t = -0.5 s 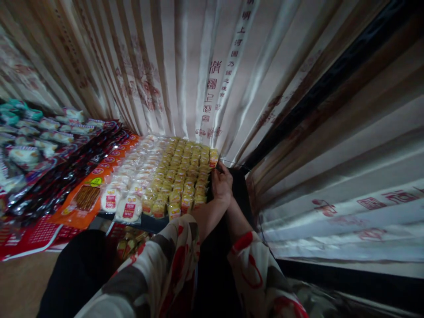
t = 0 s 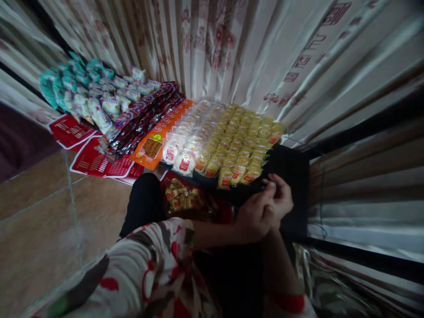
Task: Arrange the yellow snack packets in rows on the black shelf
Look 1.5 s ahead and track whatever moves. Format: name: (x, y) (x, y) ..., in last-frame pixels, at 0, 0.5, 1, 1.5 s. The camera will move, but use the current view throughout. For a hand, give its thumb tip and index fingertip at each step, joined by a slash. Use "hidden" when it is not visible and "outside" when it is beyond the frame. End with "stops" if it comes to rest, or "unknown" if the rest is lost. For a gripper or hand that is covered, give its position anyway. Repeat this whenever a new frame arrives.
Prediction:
right hand: (269, 184)/(271, 177) (184, 219)/(179, 217) (181, 222)/(177, 220) (209, 219)/(206, 213)

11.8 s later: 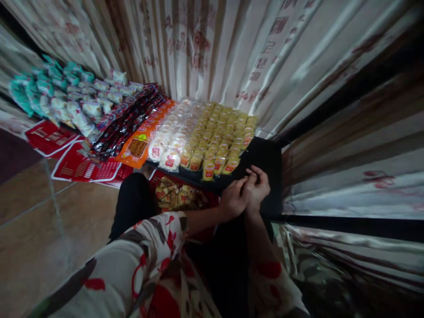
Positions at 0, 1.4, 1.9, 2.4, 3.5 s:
yellow snack packet: hidden hidden hidden (196, 207) (247, 191)
right hand: (253, 173)/(250, 167) (173, 207)/(175, 205) (177, 202)/(176, 202) (207, 204)/(204, 200) (252, 197)/(258, 185)

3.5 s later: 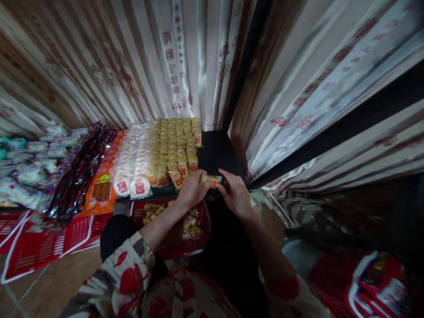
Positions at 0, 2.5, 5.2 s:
yellow snack packet: (211, 181) (200, 144) (199, 145)
left hand: (208, 180)/(207, 175) (227, 143)/(223, 138) (151, 224)/(155, 216)
right hand: (217, 184)/(217, 171) (202, 147)/(200, 142) (173, 225)/(172, 226)

